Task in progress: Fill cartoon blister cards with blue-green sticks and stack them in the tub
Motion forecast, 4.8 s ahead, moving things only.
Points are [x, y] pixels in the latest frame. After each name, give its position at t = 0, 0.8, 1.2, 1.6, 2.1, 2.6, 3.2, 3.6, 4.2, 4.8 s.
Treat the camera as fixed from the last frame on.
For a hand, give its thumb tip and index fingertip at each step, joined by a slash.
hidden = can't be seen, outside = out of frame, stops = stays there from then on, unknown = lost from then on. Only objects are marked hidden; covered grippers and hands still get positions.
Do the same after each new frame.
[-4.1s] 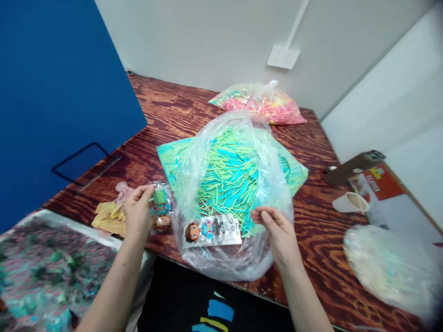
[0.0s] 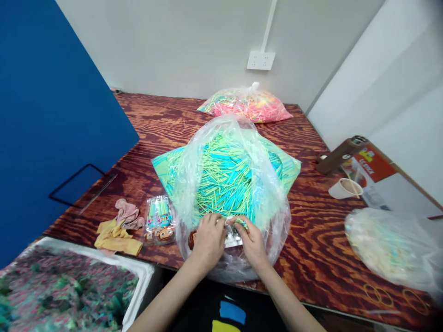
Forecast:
cartoon blister packet: [220, 234] [222, 231] [221, 229] [217, 230] [213, 234] [213, 236] [223, 240] [221, 242] [222, 239] [214, 243]
bunch of blue-green sticks: [240, 223] [247, 223] [247, 222] [246, 221] [242, 214] [244, 195] [240, 198] [241, 207] [230, 228] hidden
left hand: [226, 228]/[228, 221] [220, 211]/[222, 218] [215, 213]/[220, 213] [212, 210]/[213, 212] [214, 212]/[216, 215] [218, 213]/[217, 216] [226, 216]/[225, 217] [227, 218]/[225, 220] [230, 217]/[227, 216] [232, 230]/[233, 228]
right hand: [236, 222]/[230, 221] [241, 222]/[235, 224] [241, 221]/[235, 224] [242, 220]/[236, 222] [241, 213]/[235, 211] [243, 197]/[242, 201] [240, 190]/[239, 195] [239, 202]/[238, 204] [239, 208]/[231, 215] [237, 227]/[230, 225]

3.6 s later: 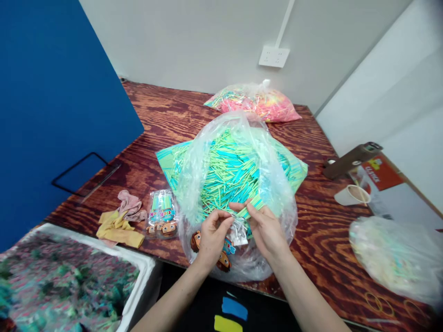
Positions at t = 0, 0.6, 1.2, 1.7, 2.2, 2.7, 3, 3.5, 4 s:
cartoon blister packet: [230, 243] [236, 241] [227, 245] [171, 211] [168, 207] stops
bunch of blue-green sticks: [249, 207] [238, 229] hidden hidden hidden hidden hidden hidden hidden
bunch of blue-green sticks: hidden hidden hidden hidden hidden hidden hidden [247, 181] [247, 228]
left hand: [233, 218]/[230, 219] [237, 216]/[233, 215] [240, 231]/[240, 228] [163, 189]/[160, 192] [182, 196]/[180, 190] [192, 201]/[193, 195] [215, 205]/[216, 198] [223, 202]/[220, 187] [237, 199]/[245, 197]
right hand: [247, 202]/[245, 204] [247, 209]/[239, 215] [245, 228]/[237, 225] [261, 206]/[254, 207] [249, 197]/[248, 199] [252, 191]/[249, 194] [248, 190]/[248, 195] [243, 186]/[245, 194] [240, 218]/[240, 221]

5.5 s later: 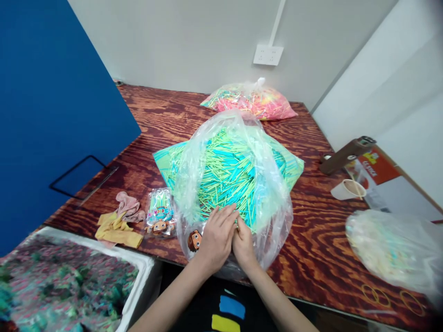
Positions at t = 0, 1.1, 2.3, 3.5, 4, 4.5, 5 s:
cartoon blister packet: [198, 239] [220, 231] [215, 230] [216, 224] [215, 222] [211, 224] [211, 218]
bunch of blue-green sticks: [235, 221] [248, 207] [240, 227] [239, 228] [241, 226] [248, 192] [249, 213]
left hand: [232, 225]/[241, 210] [222, 221]/[219, 223] [211, 211]/[214, 217] [216, 207]/[221, 209] [215, 205]/[219, 208] [211, 207]/[215, 210] [209, 205]/[213, 205]
right hand: [230, 222]/[224, 214] [241, 206]/[235, 206] [234, 225]/[227, 226] [233, 226]/[227, 225] [233, 224]/[227, 223] [247, 191]/[242, 196] [242, 210]/[238, 208]

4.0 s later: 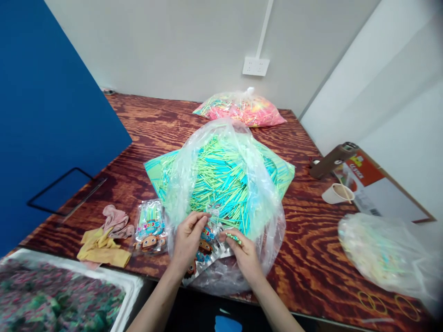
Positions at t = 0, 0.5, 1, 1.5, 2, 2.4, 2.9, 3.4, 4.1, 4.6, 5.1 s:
cartoon blister packet: [207, 236] [202, 239] [202, 231] [203, 236] [203, 239] [205, 240] [205, 240] [206, 243] [204, 245] [207, 244] [212, 247]
bunch of blue-green sticks: [234, 238] [241, 201] [242, 224] [234, 235] [231, 235] [232, 236] [231, 235] [232, 236] [234, 235] [237, 231] [247, 218]
left hand: [206, 218]/[211, 220] [203, 220]/[207, 222] [201, 217]/[205, 217] [200, 222]/[204, 220] [201, 222]/[203, 220] [201, 223]/[204, 221] [202, 223]/[204, 221] [203, 225]/[206, 224] [205, 227]/[207, 226] [209, 227]/[211, 226] [214, 230]/[218, 231]
right hand: [226, 236]/[220, 235] [240, 201]/[234, 205] [235, 221]/[230, 220] [228, 233]/[222, 234] [227, 234]/[220, 235] [227, 235]/[220, 235] [226, 235]/[220, 235] [226, 234]/[221, 236] [228, 233]/[222, 235] [232, 230]/[226, 232] [241, 217]/[238, 216]

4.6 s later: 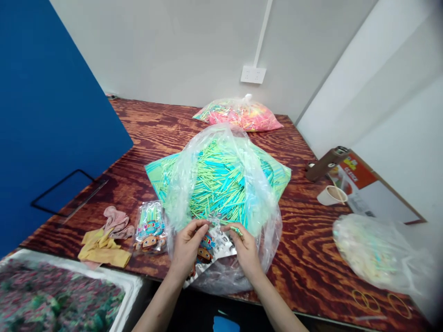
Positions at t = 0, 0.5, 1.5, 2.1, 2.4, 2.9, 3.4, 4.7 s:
cartoon blister packet: [207, 243] [211, 245] [219, 250] [220, 246] [220, 246] [217, 264] [151, 226] [156, 227]
bunch of blue-green sticks: [235, 231] [245, 218] [242, 212] [232, 217] [225, 237] hidden hidden hidden
left hand: [208, 226]/[210, 225] [213, 229]/[217, 230] [219, 235]/[224, 237] [219, 231]/[224, 228] [223, 232]/[225, 228] [225, 250]/[227, 241] [145, 208]/[143, 210] [149, 208]/[146, 202]
right hand: [231, 229]/[224, 231] [239, 216]/[236, 216] [241, 205]/[239, 205] [230, 216]/[229, 204] [231, 220]/[227, 224] [229, 245]/[219, 239] [250, 217]/[247, 222] [245, 219]/[243, 220]

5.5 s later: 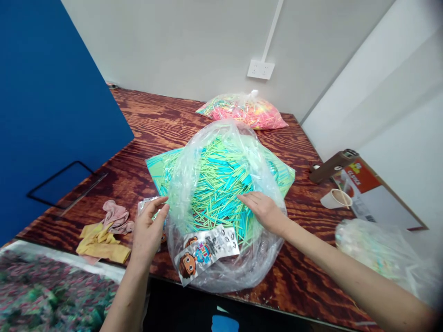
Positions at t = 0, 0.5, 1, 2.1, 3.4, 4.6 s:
cartoon blister packet: [204, 248] [204, 248] [204, 248] [216, 247] [207, 244] [209, 244]
bunch of blue-green sticks: hidden [249, 206] [230, 228] [235, 241] [241, 241] [241, 239]
left hand: [167, 206]/[167, 200] [195, 213]/[197, 207] [224, 240]/[223, 218] [216, 233]/[213, 234] [204, 221]/[205, 223] [206, 220]/[206, 219]
right hand: [246, 204]/[236, 200] [246, 205]/[238, 206] [228, 235]/[226, 221] [230, 240]/[223, 240] [234, 237]/[227, 237] [235, 236]/[230, 239]

